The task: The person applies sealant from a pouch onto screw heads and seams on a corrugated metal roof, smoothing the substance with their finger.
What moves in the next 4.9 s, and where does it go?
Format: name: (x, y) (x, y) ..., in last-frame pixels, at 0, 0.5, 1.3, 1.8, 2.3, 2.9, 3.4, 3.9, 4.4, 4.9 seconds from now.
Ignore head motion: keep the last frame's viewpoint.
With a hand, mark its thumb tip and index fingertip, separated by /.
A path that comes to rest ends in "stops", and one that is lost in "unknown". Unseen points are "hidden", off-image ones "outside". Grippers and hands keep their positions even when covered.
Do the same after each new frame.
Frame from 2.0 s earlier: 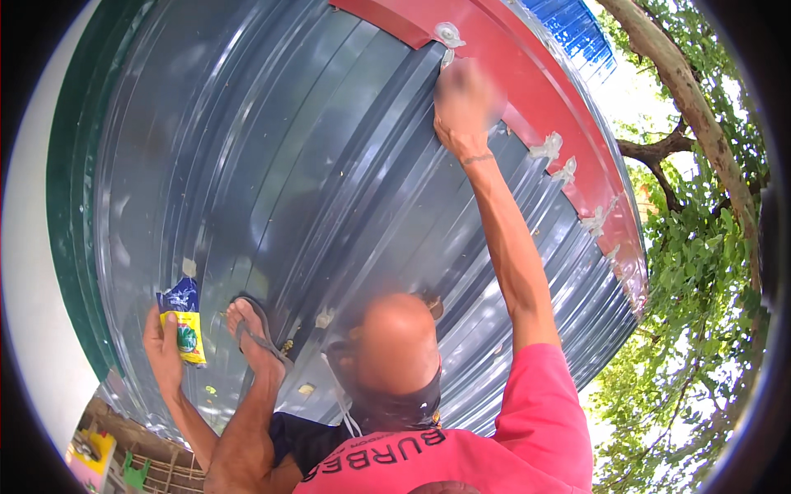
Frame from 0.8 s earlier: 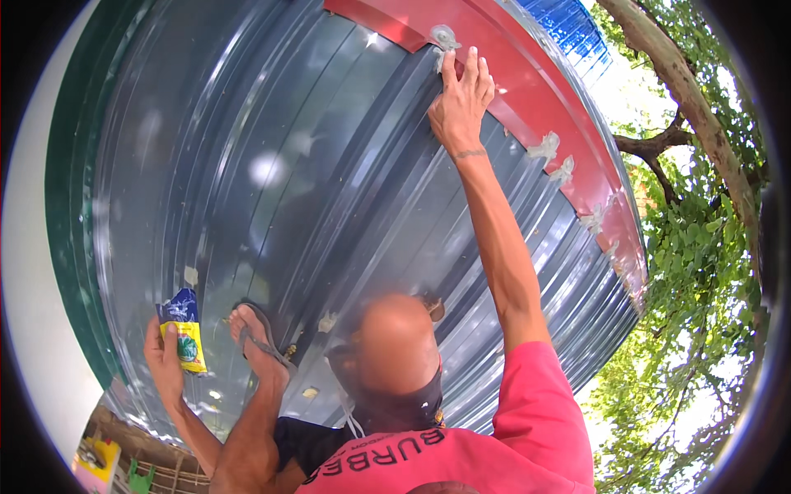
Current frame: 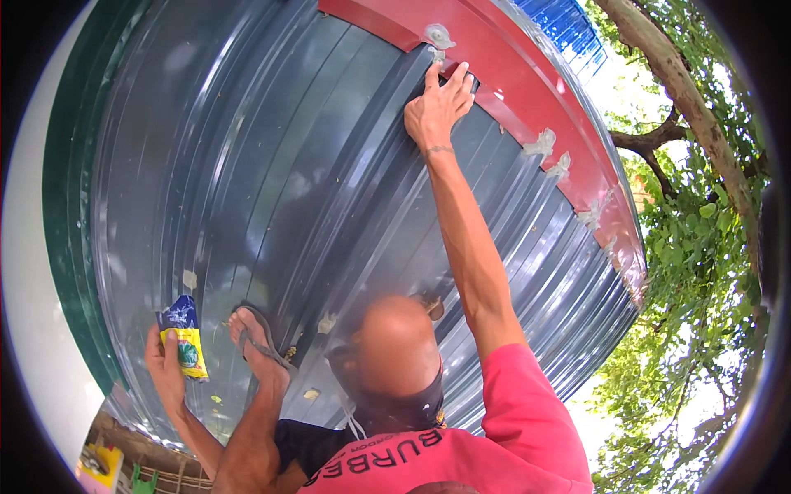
blue and yellow sealant pouch: (184, 337) (182, 339) (178, 341) (178, 339) (180, 341) (228, 296) (232, 275) (260, 296) (254, 322) (250, 340)
left hand: (171, 333)/(170, 320) (169, 334)/(169, 323) (165, 337)/(166, 327) (164, 335)/(165, 324) (166, 336)/(168, 328) (212, 285)/(211, 267) (222, 298)/(215, 272) (260, 333)/(264, 314) (245, 320)/(249, 310) (237, 321)/(239, 326)
right hand: (426, 100)/(439, 65) (432, 77)/(440, 48) (481, 69)/(452, 42) (473, 73)/(446, 45) (469, 79)/(449, 51) (310, 221)/(353, 123) (226, 283)/(266, 193) (258, 268)/(304, 180) (254, 289)/(279, 201) (242, 314)/(249, 234)

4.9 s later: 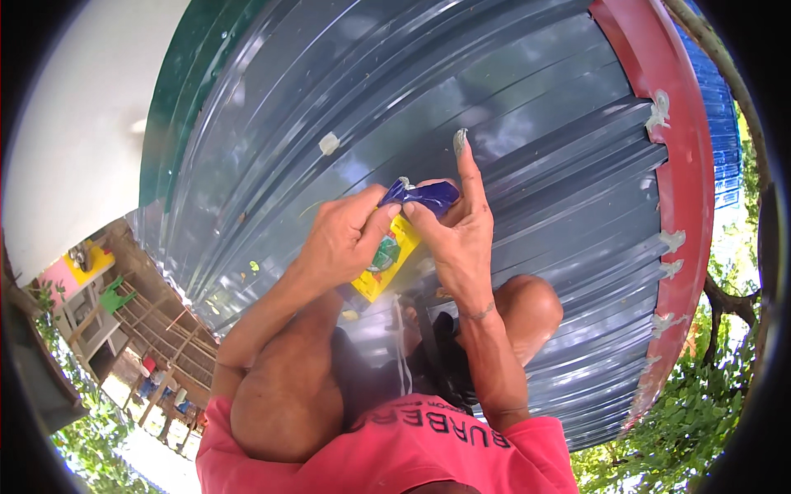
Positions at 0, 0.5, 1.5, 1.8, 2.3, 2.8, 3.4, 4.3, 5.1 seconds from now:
blue and yellow sealant pouch: (393, 235) (375, 230) (361, 234) (329, 210) (318, 214) (306, 217) (304, 220) (294, 219) (292, 218)
left hand: (395, 209)/(386, 215) (379, 193)/(379, 202) (378, 199)/(372, 206) (326, 181)/(320, 182) (310, 191)/(312, 192) (296, 195)/(303, 192) (294, 197)/(301, 194) (285, 197)/(292, 195) (282, 198)/(289, 193)
right hand: (409, 207)/(459, 141) (409, 217)/(425, 157) (417, 208)/(393, 187) (598, 202)/(577, 158) (655, 132)/(654, 103) (654, 123)/(647, 96) (658, 131)/(652, 99) (669, 146)/(667, 118) (653, 131)/(654, 102)

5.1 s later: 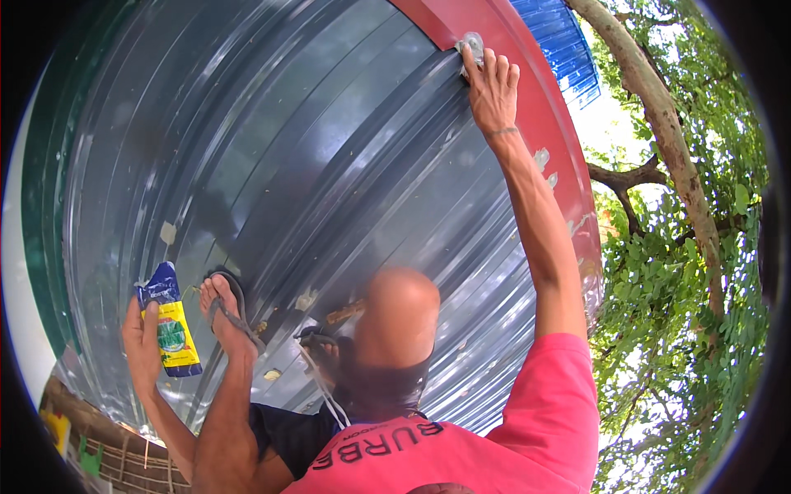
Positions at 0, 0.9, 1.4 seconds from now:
right hand: (476, 74)/(468, 46) (478, 86)/(466, 56) (487, 89)/(474, 58)

